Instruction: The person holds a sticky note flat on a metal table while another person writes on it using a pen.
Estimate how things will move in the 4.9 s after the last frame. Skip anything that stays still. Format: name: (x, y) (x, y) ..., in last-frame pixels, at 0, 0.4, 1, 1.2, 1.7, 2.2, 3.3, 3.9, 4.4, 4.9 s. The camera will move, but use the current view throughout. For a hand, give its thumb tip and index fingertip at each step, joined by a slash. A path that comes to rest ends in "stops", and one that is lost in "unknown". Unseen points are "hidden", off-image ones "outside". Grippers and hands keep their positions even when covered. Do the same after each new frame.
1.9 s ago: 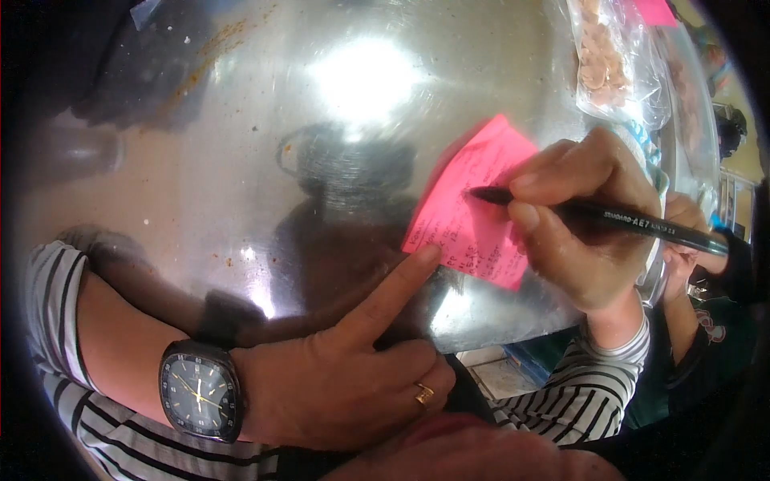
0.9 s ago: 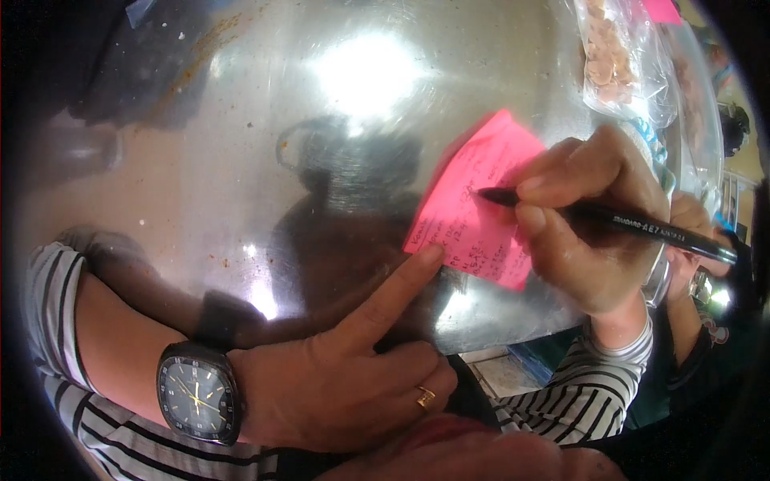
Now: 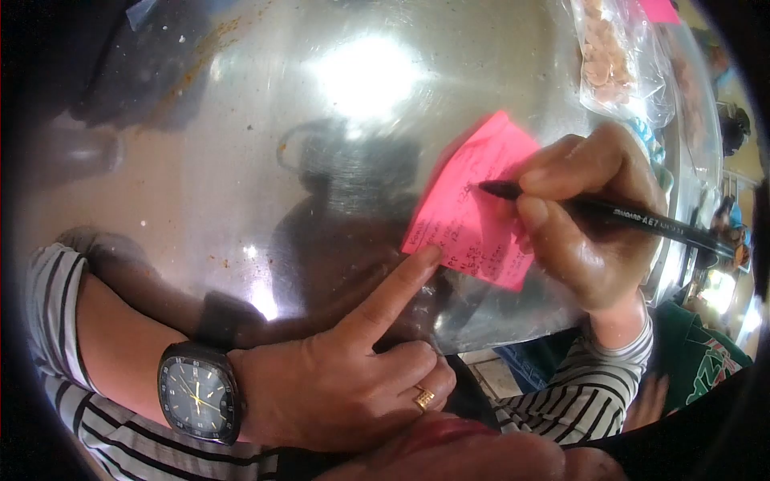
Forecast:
black pen: (608, 210) (606, 208) (611, 205) (607, 207) (602, 193) (581, 177) (606, 176) (601, 179) (599, 189) (599, 182)
right hand: (526, 213)/(547, 192) (519, 210)/(539, 184) (524, 208)/(541, 180) (525, 211)/(541, 185) (518, 201)/(534, 175) (498, 192)/(512, 164) (526, 183)/(543, 159) (520, 188)/(533, 160) (518, 196)/(534, 171) (518, 189)/(532, 165)

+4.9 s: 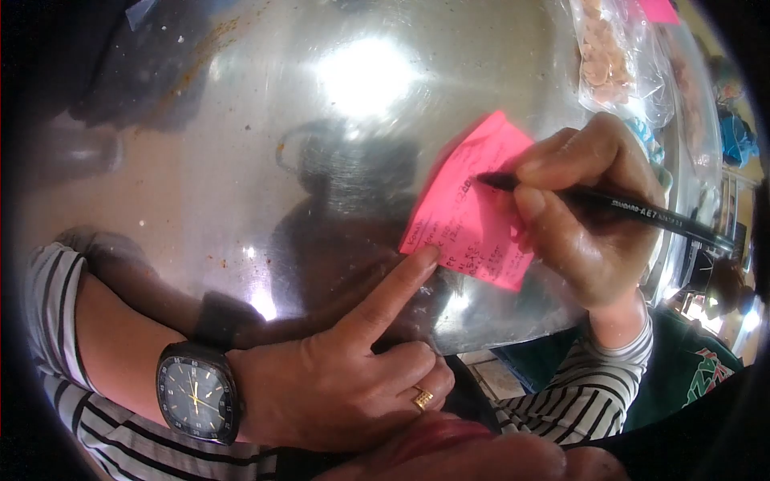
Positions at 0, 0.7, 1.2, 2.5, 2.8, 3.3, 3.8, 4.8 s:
black pen: (606, 201) (614, 187) (621, 197) (627, 215) (626, 203) (577, 113) (618, 252) (629, 253)
left hand: (406, 385)/(393, 381) (409, 385)/(384, 391) (413, 390)/(390, 392) (412, 377)/(386, 384) (410, 372)/(386, 380) (375, 340)/(351, 344) (428, 395)/(406, 398) (422, 395)/(403, 395)
right hand: (528, 205)/(542, 182) (523, 193)/(542, 170) (533, 196)/(553, 176) (533, 215)/(559, 189) (532, 212)/(561, 178) (478, 139)/(499, 104) (531, 270)/(556, 239) (548, 270)/(573, 239)

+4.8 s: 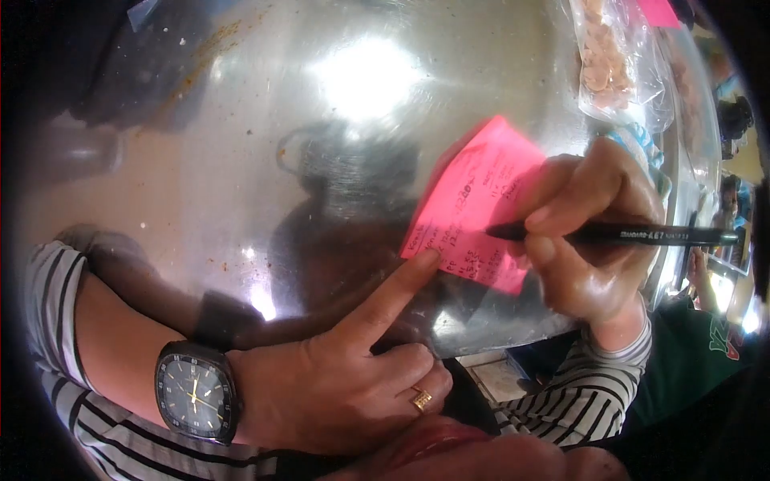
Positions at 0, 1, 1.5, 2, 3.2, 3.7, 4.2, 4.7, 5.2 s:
black pen: (612, 233) (634, 253) (697, 174) (689, 176) (695, 297) (669, 306) (625, 240) (603, 242) (607, 250)
left hand: (406, 385)/(387, 385) (409, 408)/(383, 405) (407, 421)/(391, 417) (413, 402)/(404, 400) (451, 446)/(420, 445) (446, 443)/(419, 440) (400, 402)/(370, 400) stops
right hand: (526, 253)/(552, 221) (530, 272)/(548, 253) (653, 155)/(657, 134) (657, 210)/(652, 185) (628, 301)/(647, 267) (595, 304)/(617, 283) (521, 242)/(558, 224) (501, 252)/(528, 228) (509, 256)/(528, 235)

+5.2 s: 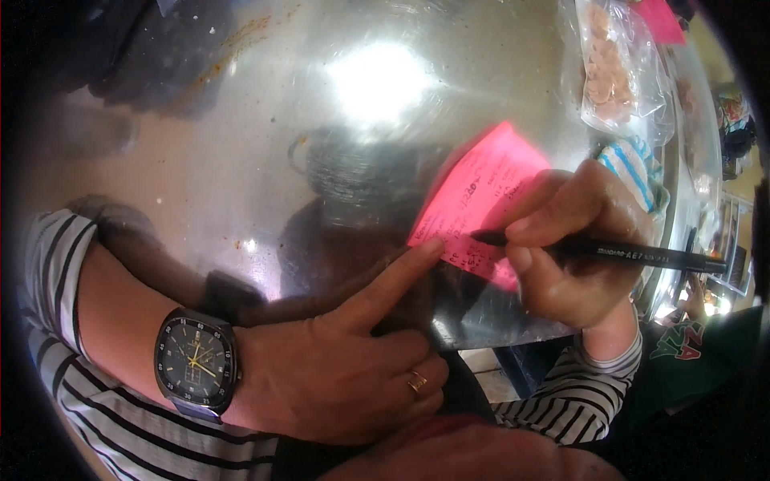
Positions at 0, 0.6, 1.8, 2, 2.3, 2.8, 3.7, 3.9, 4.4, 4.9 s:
black pen: (598, 249) (592, 244) (602, 253) (598, 251) (605, 238) (602, 229) (585, 274) (580, 267) (578, 266) (582, 259)
left hand: (407, 393)/(382, 389) (403, 390)/(395, 375) (406, 398)/(404, 385) (404, 397)/(402, 384) (392, 392)/(394, 384) (404, 376)/(385, 374) (401, 381)/(383, 375) (402, 380)/(387, 372) stops
right hand: (512, 253)/(530, 234) (495, 246)/(522, 224) (507, 256)/(536, 233) (504, 253)/(536, 231) (515, 246)/(545, 227) (517, 237)/(549, 205) (494, 269)/(524, 249) (487, 266)/(515, 248) (481, 267)/(513, 250) (483, 259)/(516, 245)

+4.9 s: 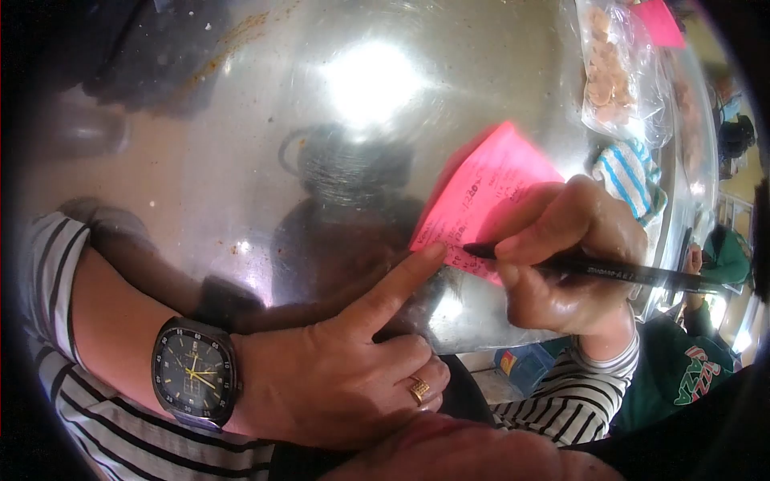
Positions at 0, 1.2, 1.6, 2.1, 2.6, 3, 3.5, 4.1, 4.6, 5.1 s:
black pen: (591, 267) (584, 280) (587, 279) (605, 252) (664, 194) (671, 224) (564, 369) (494, 321) (511, 288) (509, 287)
left hand: (411, 384)/(389, 383) (402, 396)/(393, 385) (398, 395)/(392, 384) (405, 397)/(387, 391) (458, 390)/(453, 384) (504, 388)/(505, 377) (594, 347)/(611, 321) (475, 473)/(483, 471) (437, 413)/(437, 385) (426, 400)/(421, 363)
right hand: (492, 267)/(525, 252) (484, 288)/(516, 263) (495, 291)/(520, 264) (510, 269)/(543, 240) (628, 172)/(632, 172) (640, 204)/(644, 191) (579, 329)/(589, 329) (501, 308)/(511, 296) (514, 281)/(525, 274) (521, 257)/(520, 250)

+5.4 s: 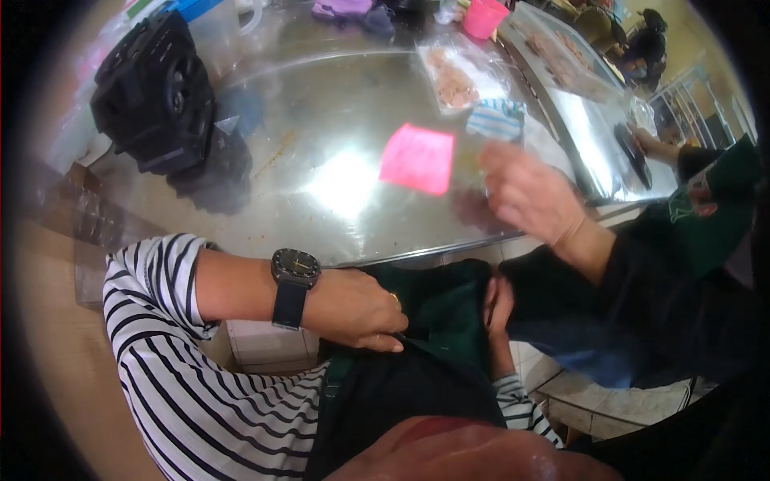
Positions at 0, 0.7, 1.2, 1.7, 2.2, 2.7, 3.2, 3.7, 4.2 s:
black pen: (484, 285) (480, 284) hidden hidden hidden hidden (567, 277) (501, 80) (498, 152)
left hand: (396, 349)/(376, 324) (383, 343)/(362, 325) (378, 344)/(359, 326) (371, 344)/(360, 330) (405, 350)/(395, 338) (394, 349)/(401, 337) (409, 343)/(418, 338) (430, 320)/(422, 318) (437, 302)/(425, 304)
right hand: (495, 280)/(494, 271) (473, 275)/(482, 258) (466, 252)/(469, 252) (475, 105)/(451, 76) (561, 32)/(515, 44) (451, 298)/(443, 284) (540, 280)/(527, 258) (538, 61)/(454, 83) (468, 162)/(472, 149)

